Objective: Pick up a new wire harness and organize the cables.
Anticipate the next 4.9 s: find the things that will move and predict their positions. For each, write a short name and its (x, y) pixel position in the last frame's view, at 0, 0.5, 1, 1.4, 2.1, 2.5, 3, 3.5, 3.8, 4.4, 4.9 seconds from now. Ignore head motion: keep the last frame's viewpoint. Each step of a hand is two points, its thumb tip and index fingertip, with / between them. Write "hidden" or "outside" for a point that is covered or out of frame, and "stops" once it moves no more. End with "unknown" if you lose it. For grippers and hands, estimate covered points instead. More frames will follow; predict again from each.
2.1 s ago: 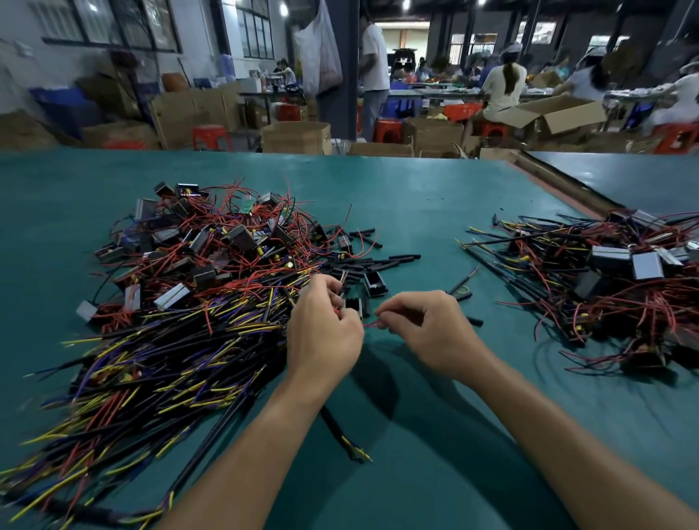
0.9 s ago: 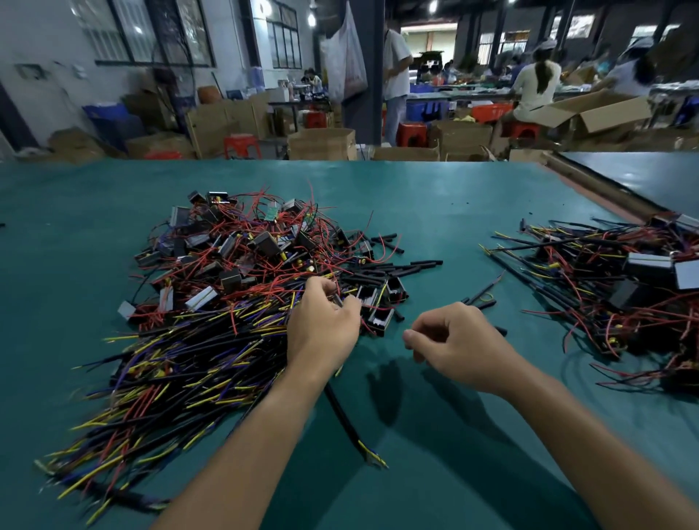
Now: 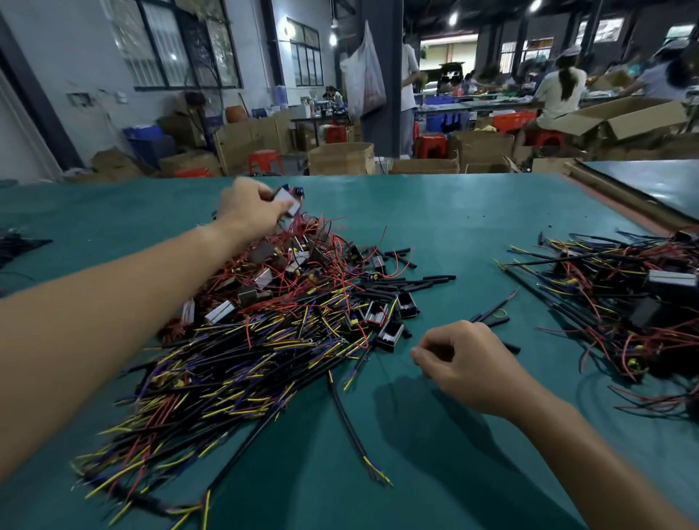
black module harness with red wires and yellow connector: (286, 203) (325, 277) (250, 171) (390, 379) (415, 411) (416, 410) (409, 397) stops
left hand: (290, 199)/(280, 213) (327, 248)/(303, 252) (251, 76)/(254, 75) (422, 284)/(422, 284) (386, 307)/(409, 308) (401, 314)/(411, 319) (408, 335)/(410, 330) (412, 335)/(416, 333) (415, 336)/(420, 339) (413, 331)/(415, 340) (414, 341)/(418, 344)
right hand: (412, 347)/(425, 368) (416, 350)/(432, 371) (420, 345)/(432, 369) (475, 277)/(439, 291) (477, 296)/(480, 279) (449, 308)/(445, 315) (451, 329)/(444, 336) (417, 340)/(421, 339) (424, 332)/(428, 343) stops

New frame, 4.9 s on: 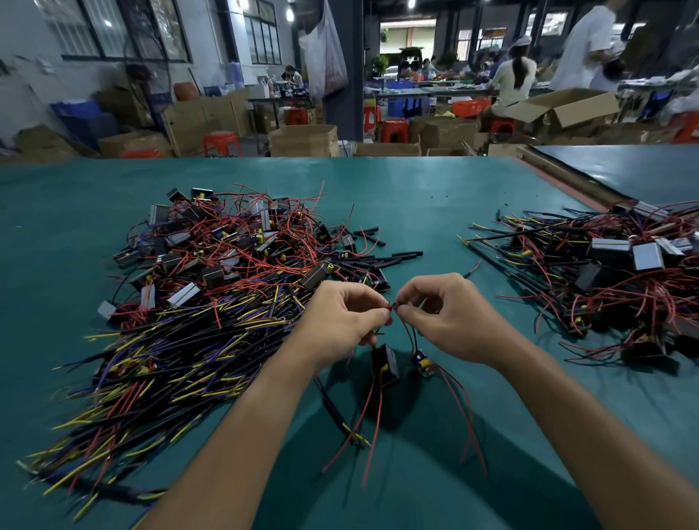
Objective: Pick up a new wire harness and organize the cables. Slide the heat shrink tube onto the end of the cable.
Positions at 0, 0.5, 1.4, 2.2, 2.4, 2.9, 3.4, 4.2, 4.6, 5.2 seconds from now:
black module harness with red wires and yellow connector: (386, 366) (384, 357) (398, 378) (396, 385) (400, 390) (398, 386) (404, 381) (403, 389) stops
black heat shrink tube: hidden hidden hidden hidden hidden (412, 289) (431, 272) (421, 290) (424, 309) (415, 333)
left hand: (385, 312)/(388, 315) (387, 312)/(391, 311) (415, 323)/(403, 304) (413, 326)/(408, 335) (428, 334)/(411, 336) (412, 339)/(400, 333) (429, 325)/(423, 332) (433, 346)/(419, 326) (433, 355)/(416, 314) (436, 358)/(421, 328)
right hand: (396, 306)/(397, 315) (411, 296)/(410, 305) (417, 306)/(423, 315) (388, 292)/(382, 292) (382, 302)/(378, 301) (422, 306)/(408, 296) (420, 273)/(420, 286) (410, 303)/(412, 310) (408, 326)/(420, 320) (412, 317)/(418, 319)

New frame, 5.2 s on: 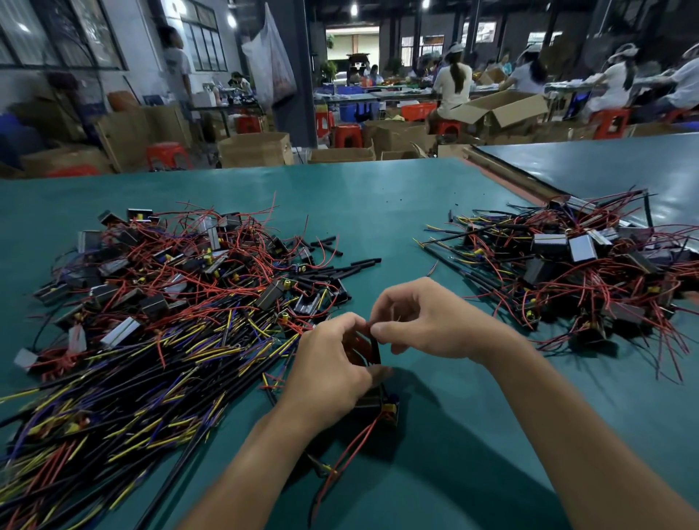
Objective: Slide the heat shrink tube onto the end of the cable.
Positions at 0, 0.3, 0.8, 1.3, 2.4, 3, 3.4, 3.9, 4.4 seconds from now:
black module harness with red wires and yellow connector: (371, 404) (372, 403) (371, 394) (370, 386) (356, 382) (358, 383) (365, 384) stops
black heat shrink tube: (375, 348) (379, 350) (383, 340) (371, 336) (368, 338) (369, 353) (364, 324) hidden hidden
black heat shrink tube: hidden hidden hidden hidden (366, 270) (363, 296) (373, 297) (370, 321) (371, 338)
left hand: (398, 370)/(380, 342) (397, 376)/(384, 336) (389, 362)/(370, 335) (377, 355)/(361, 326) (366, 333)/(344, 321) (372, 342)/(367, 331) (377, 354)/(370, 339) (374, 354)/(367, 336) (379, 350)/(371, 349)
right hand: (371, 331)/(377, 333) (371, 326)/(377, 333) (381, 310)/(388, 319) (354, 260)/(341, 262) (360, 278)/(363, 280) (353, 304)/(367, 306) (364, 303)/(376, 304) (362, 328)/(375, 328) (367, 321)/(371, 328)

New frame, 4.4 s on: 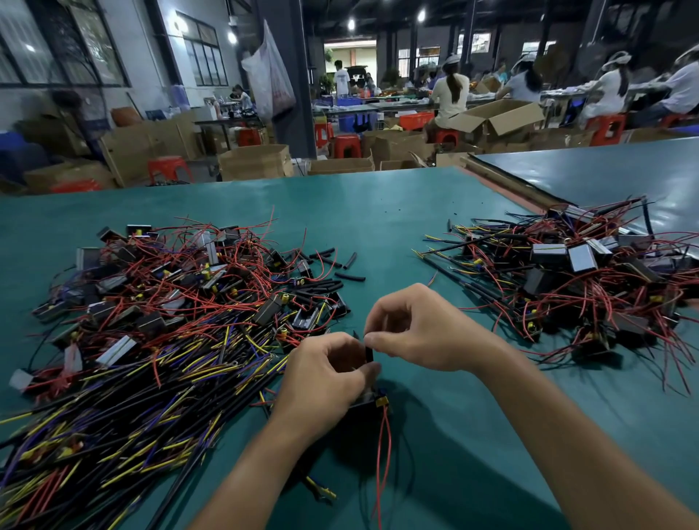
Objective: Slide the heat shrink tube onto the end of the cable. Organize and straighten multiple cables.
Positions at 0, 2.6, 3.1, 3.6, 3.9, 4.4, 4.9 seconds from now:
black heat shrink tube: (369, 354) hidden hidden (361, 353) (358, 354) (360, 361) (363, 368)
black sleeved cable with yellow and purple leads: hidden hidden hidden (323, 265) (391, 288) (399, 285) (381, 276)
right hand: (365, 337)/(370, 343) (194, 456)/(180, 468) unknown

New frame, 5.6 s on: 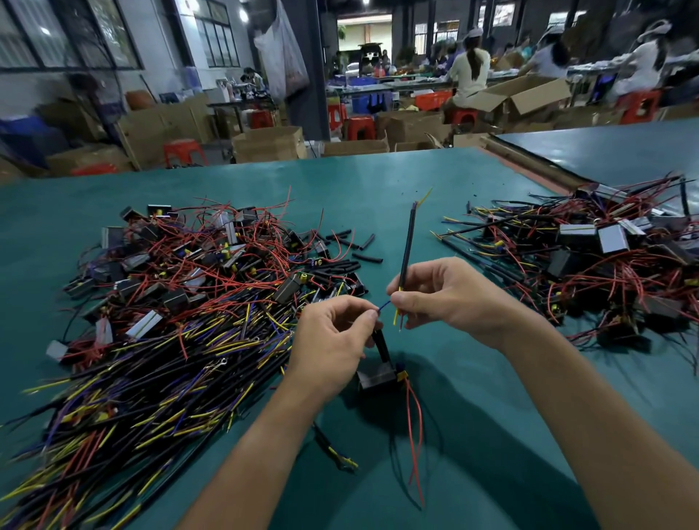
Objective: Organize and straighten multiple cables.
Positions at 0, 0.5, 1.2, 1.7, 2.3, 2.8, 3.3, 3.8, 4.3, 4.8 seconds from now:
black sleeved cable with yellow and purple leads: (406, 254) (405, 250) (411, 256) (421, 247) stops
left hand: (371, 312)/(381, 315) (387, 321)/(387, 323) (374, 313)/(376, 318) (382, 329)/(376, 320) (384, 325)/(381, 318) (388, 330)/(376, 324) (383, 325)/(380, 315) (375, 314)/(376, 315) (381, 317)/(385, 313) (375, 315)/(385, 310)
right hand: (388, 297)/(386, 296) (383, 293)/(387, 293) (390, 302)/(391, 308) (397, 293)/(397, 291) (388, 285)/(391, 284) (382, 289)/(385, 289) (381, 286)/(385, 286) (380, 287)/(384, 289) (383, 289)/(386, 289) (384, 279)/(386, 288)

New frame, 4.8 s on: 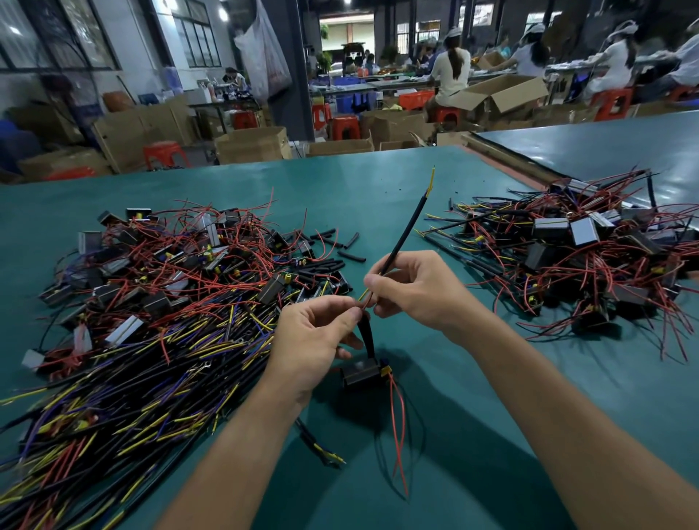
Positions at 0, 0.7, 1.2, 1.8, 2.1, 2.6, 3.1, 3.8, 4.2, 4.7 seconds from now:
black sleeved cable with yellow and purple leads: (400, 243) (400, 247) (399, 270) (394, 252) (390, 257) (400, 254) (396, 256) (396, 254) (391, 256) (414, 237)
left hand: (358, 312)/(367, 306) (359, 314)/(365, 315) (349, 307)/(356, 305) (353, 289)/(356, 280) (351, 288)/(359, 277) (361, 296)/(367, 293) (359, 300)/(360, 308) (364, 306)/(358, 302) (365, 304)/(363, 307) (356, 307)/(356, 316)
right hand: (365, 276)/(367, 285) (386, 248)/(384, 244) (388, 252)/(384, 241) (388, 246)/(374, 253) (395, 249)/(382, 252) (366, 272)/(377, 265) (366, 274)/(366, 289) (365, 274)/(371, 287) (359, 281)/(365, 291) (387, 259)/(392, 273)

